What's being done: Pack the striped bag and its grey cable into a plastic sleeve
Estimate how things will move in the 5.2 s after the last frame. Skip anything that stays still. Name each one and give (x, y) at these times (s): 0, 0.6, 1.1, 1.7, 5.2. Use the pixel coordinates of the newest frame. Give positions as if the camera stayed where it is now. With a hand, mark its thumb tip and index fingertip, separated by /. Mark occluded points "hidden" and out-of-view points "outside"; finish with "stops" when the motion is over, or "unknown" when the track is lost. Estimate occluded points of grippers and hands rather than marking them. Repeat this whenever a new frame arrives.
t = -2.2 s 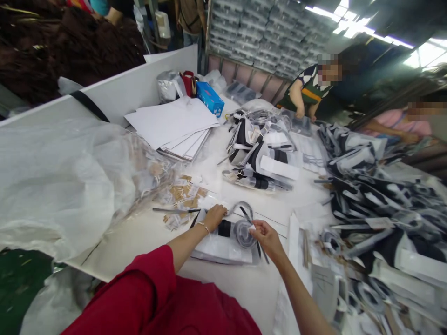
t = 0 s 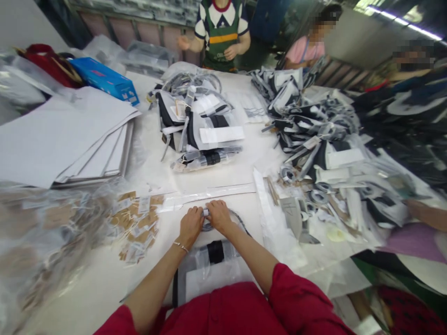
coiled grey cable: (206, 221) (210, 219) (209, 218) (208, 219) (204, 230)
left hand: (203, 217)/(203, 215) (204, 214)/(205, 214) (205, 214)/(205, 211) (205, 214)/(205, 212) (205, 251)/(210, 241)
right hand: (207, 217)/(207, 207) (217, 215)/(217, 209) (278, 199)/(273, 201) (279, 195)/(277, 195) (229, 252)/(227, 246)

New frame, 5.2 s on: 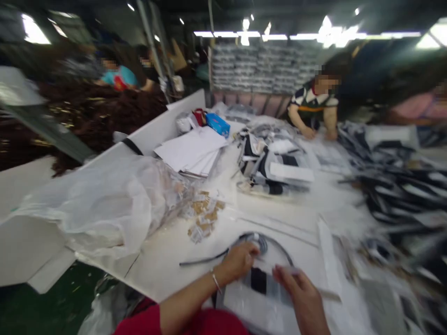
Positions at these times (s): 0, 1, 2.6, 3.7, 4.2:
short brown cardboard strip: (288, 271) (257, 252) hidden hidden (261, 243)
left hand: (253, 264)/(259, 259) (254, 243)/(258, 241) (258, 230)/(253, 232) (258, 238)/(255, 239) (257, 259)/(253, 248)
right hand: (282, 271)/(278, 269) (261, 262)/(257, 264) (257, 240)/(253, 234) (258, 243)/(259, 237) (257, 254)/(258, 251)

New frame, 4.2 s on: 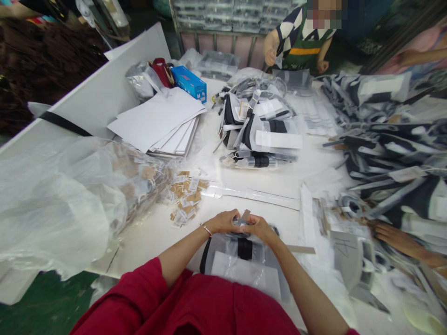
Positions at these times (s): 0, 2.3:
black and white striped bag in plastic wrap: (243, 262) (257, 239)
left hand: (241, 232)/(238, 221) (234, 225)/(236, 215)
right hand: (241, 229)/(242, 224) (235, 221)/(239, 217)

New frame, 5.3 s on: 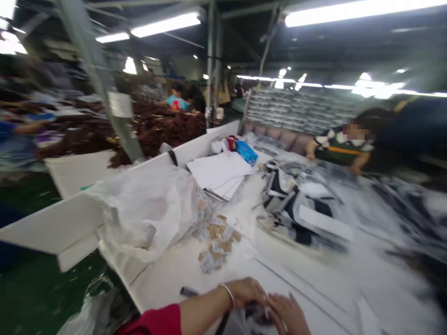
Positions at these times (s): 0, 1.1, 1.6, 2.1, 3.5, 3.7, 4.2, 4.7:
black and white striped bag in plastic wrap: (241, 324) outside outside outside outside outside outside outside
coiled grey cable: (261, 315) (270, 297) (269, 296) (269, 298) (266, 299) (266, 298) (279, 291) (279, 291)
left hand: (267, 303)/(265, 296) (267, 289)/(266, 289) (268, 290)/(266, 289) (270, 295)/(268, 292) (270, 286)/(266, 285) (271, 285)/(266, 287) (260, 263)/(258, 251) outside/(259, 312)
right hand: (269, 308)/(263, 298) outside outside unknown

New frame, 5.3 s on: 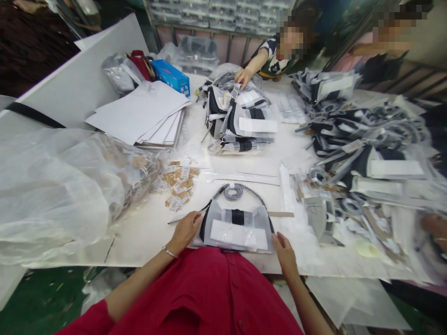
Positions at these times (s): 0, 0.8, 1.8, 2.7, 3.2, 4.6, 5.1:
black and white striped bag in plastic wrap: (237, 228) (238, 228) (246, 225) (237, 227) (239, 224) (244, 228) (243, 225)
left hand: (201, 219)/(201, 217) (211, 225)/(208, 224) (196, 217)/(195, 214) (210, 218)/(206, 221) (205, 217)/(206, 220) (210, 212)/(210, 214) (184, 195)/(184, 196)
right hand: (275, 234)/(278, 233) (267, 233)/(268, 230) (270, 230)/(273, 231) (213, 198)/(221, 203) (214, 201)/(213, 203) (213, 204)/(213, 209) (214, 206)/(212, 209)

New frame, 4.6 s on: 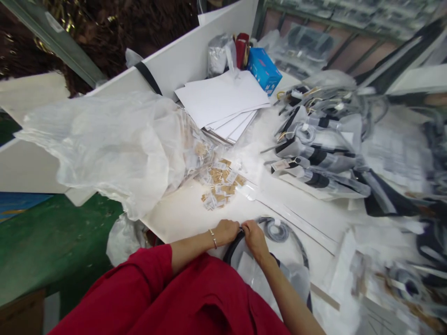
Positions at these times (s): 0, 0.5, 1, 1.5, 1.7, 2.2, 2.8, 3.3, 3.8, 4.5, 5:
black and white striped bag in plastic wrap: (269, 277) (268, 272) (267, 271) (263, 275) (263, 275) (263, 275) (263, 275) (263, 275) (262, 270) (264, 270) (266, 274)
brown paper hang tag: hidden hidden hidden (216, 199) (218, 209) (224, 222) (231, 219) (244, 243) (269, 255) (262, 251) (256, 231)
left hand: (237, 230)/(236, 230) (222, 199)/(221, 199) (212, 184)/(211, 187) (224, 190)/(217, 191) (235, 202)/(226, 200) (244, 204)/(246, 201) (243, 205)/(239, 208) (258, 231)/(252, 232) (254, 218)/(256, 219) (254, 221)/(256, 224) (251, 215)/(247, 220)
right hand: (245, 225)/(242, 229) (244, 226)/(239, 226) (248, 226)/(249, 218) (246, 213)/(245, 204) (229, 213)/(231, 201) (247, 211)/(243, 205) (260, 218)/(259, 214) (280, 232)/(277, 235) (268, 227)/(268, 227) (257, 228)/(259, 227) (258, 231)/(261, 223)

